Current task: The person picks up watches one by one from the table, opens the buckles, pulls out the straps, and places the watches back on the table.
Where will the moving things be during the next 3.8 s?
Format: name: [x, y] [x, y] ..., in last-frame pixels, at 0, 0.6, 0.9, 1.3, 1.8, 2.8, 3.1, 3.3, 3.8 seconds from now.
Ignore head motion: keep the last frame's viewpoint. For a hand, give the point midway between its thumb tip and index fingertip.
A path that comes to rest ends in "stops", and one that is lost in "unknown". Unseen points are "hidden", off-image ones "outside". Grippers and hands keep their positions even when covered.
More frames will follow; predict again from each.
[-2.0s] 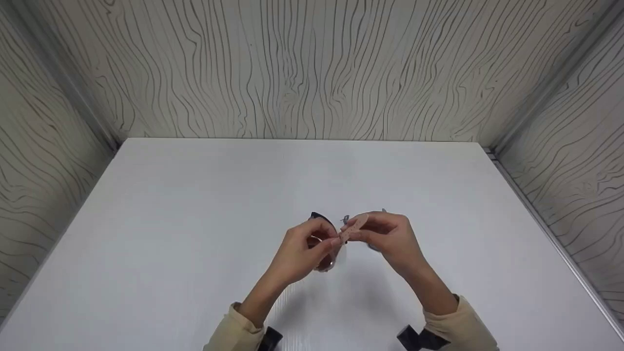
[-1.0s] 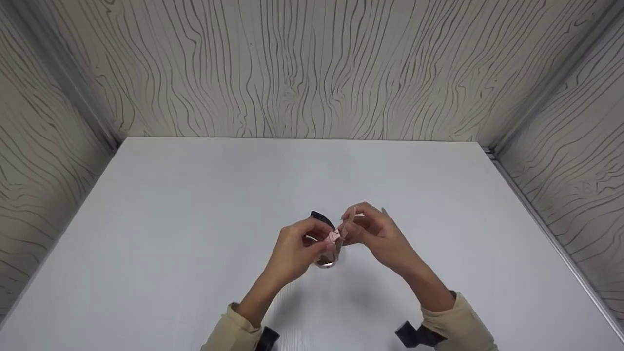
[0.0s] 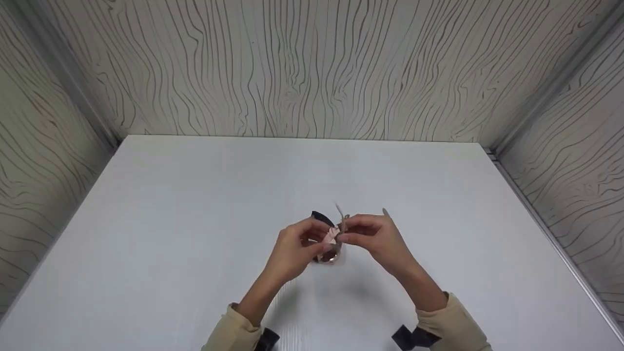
pink wristwatch: [331, 246] [330, 250] [329, 248] [324, 249] [310, 250] [272, 250] [267, 255] [265, 258] [262, 259]
left hand: [339, 246] [328, 239] [320, 235] [316, 236] [299, 233] [262, 237] [258, 241] [257, 244] [254, 246]
right hand: [346, 243] [348, 246] [352, 240] [345, 239] [325, 240] [293, 240] [286, 247] [284, 251] [284, 256]

